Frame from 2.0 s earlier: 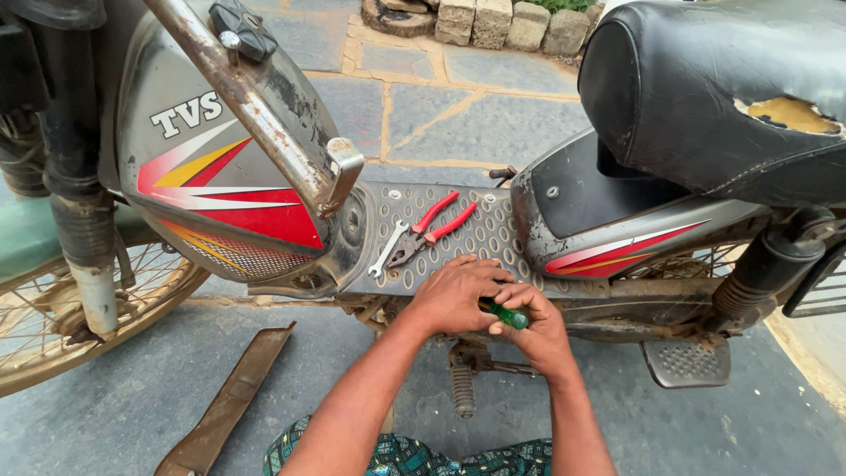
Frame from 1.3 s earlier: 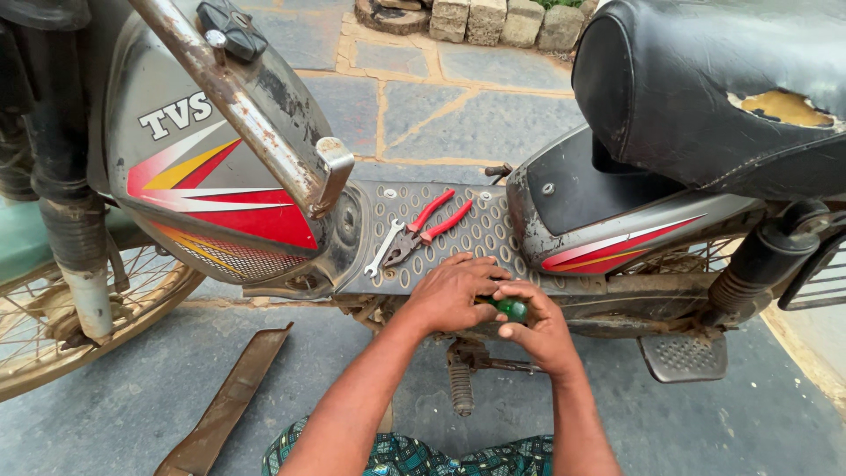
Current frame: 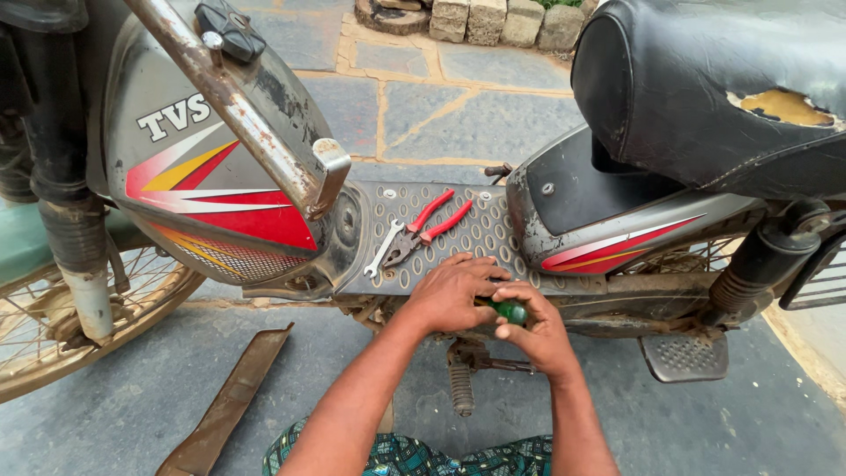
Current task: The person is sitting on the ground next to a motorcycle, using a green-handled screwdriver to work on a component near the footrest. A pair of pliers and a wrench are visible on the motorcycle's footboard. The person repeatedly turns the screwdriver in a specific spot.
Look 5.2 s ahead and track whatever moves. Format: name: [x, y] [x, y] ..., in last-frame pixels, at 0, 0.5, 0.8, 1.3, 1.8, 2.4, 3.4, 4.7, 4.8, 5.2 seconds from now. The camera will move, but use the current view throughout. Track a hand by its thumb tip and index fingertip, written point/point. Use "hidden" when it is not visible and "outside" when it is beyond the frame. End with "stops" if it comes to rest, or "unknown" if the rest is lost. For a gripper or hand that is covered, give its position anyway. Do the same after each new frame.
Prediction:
right hand: [499, 331]/[502, 299] [499, 329]/[502, 295] [490, 325]/[505, 302] [492, 328]/[505, 304] [499, 330]/[502, 294] [499, 328]/[499, 305] [496, 331]/[506, 309] [498, 332]/[501, 313] [495, 335]/[512, 313] [501, 332]/[500, 311]

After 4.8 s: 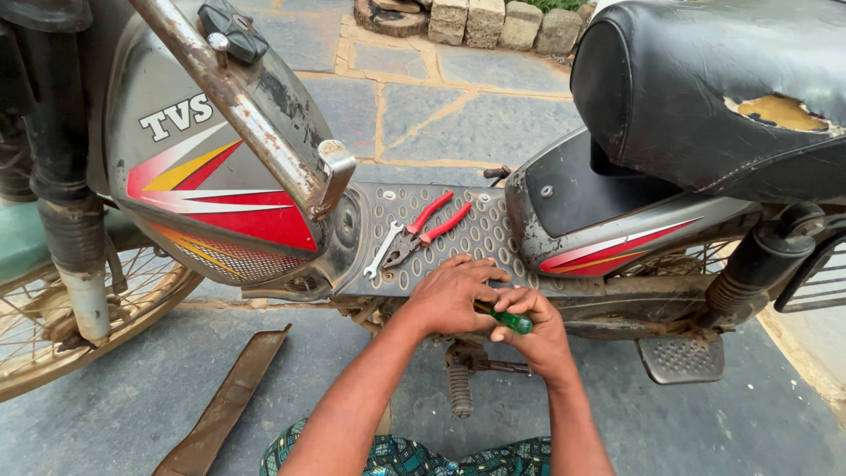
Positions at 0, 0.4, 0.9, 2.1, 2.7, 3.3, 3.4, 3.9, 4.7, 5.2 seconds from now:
green-handled screwdriver: [509, 319] [507, 318] [521, 316] [489, 317] [469, 303] [448, 313] [449, 312] [460, 311] [476, 310] [476, 313]
left hand: [494, 328]/[502, 304] [492, 324]/[501, 307] [480, 296]/[500, 290] [468, 271]/[484, 268] [445, 309]/[470, 286] [457, 314]/[469, 291] [455, 313]/[466, 294] [467, 320]/[479, 292] [466, 318]/[476, 299] [466, 322]/[459, 291]
right hand: [492, 337]/[510, 315] [498, 334]/[498, 313] [508, 324]/[522, 309] [476, 319]/[499, 308] [476, 311]/[474, 290] [445, 312]/[447, 294] [453, 316]/[448, 292] [419, 327]/[434, 312] [450, 322]/[475, 253] [463, 335]/[465, 307]

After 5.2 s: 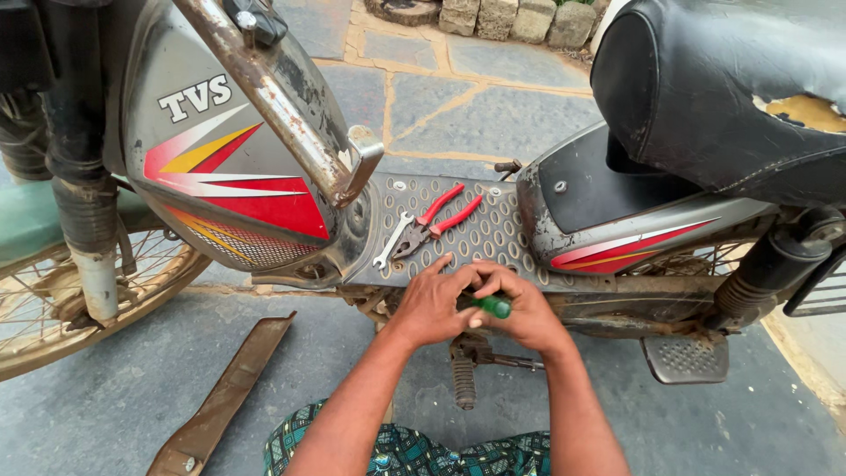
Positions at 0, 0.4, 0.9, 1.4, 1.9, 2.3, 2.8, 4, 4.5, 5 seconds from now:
right hand: [475, 325]/[478, 298] [504, 323]/[486, 292] [481, 325]/[469, 297] [475, 331]/[469, 298] [474, 330]/[478, 300] [486, 327]/[485, 300] [476, 327]/[477, 302] stops

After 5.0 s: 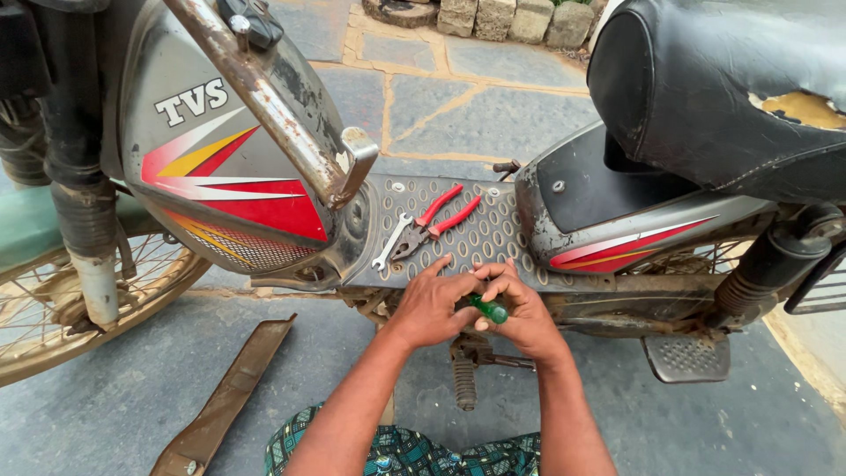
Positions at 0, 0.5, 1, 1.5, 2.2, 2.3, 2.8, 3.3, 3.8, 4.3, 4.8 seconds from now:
green-handled screwdriver: [486, 308] [486, 310] [488, 308] [489, 307] [486, 303] [486, 305] [467, 304] [467, 309] [472, 309] [481, 303] [484, 309]
right hand: [475, 330]/[485, 304] [470, 329]/[485, 304] [469, 327]/[480, 303] [475, 326]/[483, 303] [506, 309]/[477, 295] [506, 311]/[478, 297] [475, 324]/[463, 287] [469, 319]/[460, 295] [468, 317]/[461, 301] [469, 314]/[479, 295] [463, 327]/[472, 304]

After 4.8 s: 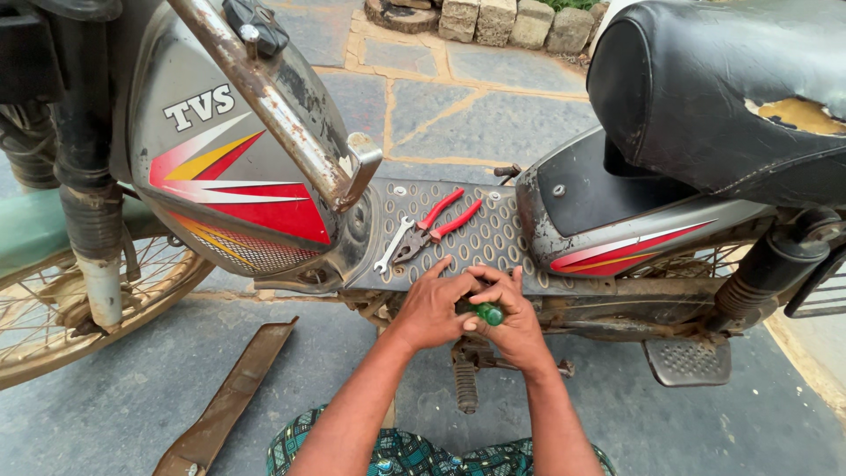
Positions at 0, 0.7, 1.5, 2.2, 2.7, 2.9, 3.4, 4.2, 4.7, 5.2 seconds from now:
green-handled screwdriver: [484, 311] [484, 312] [492, 312] [493, 307] [498, 303] [485, 308] [484, 310] [469, 324] [458, 335] hidden
right hand: [463, 328]/[472, 306] [467, 331]/[470, 306] [466, 323]/[472, 310] [511, 319]/[474, 298] [523, 314]/[502, 291] [511, 316]/[495, 305] [481, 321]/[499, 311] [464, 321]/[456, 301] [425, 336]/[451, 317] [431, 331]/[452, 317]

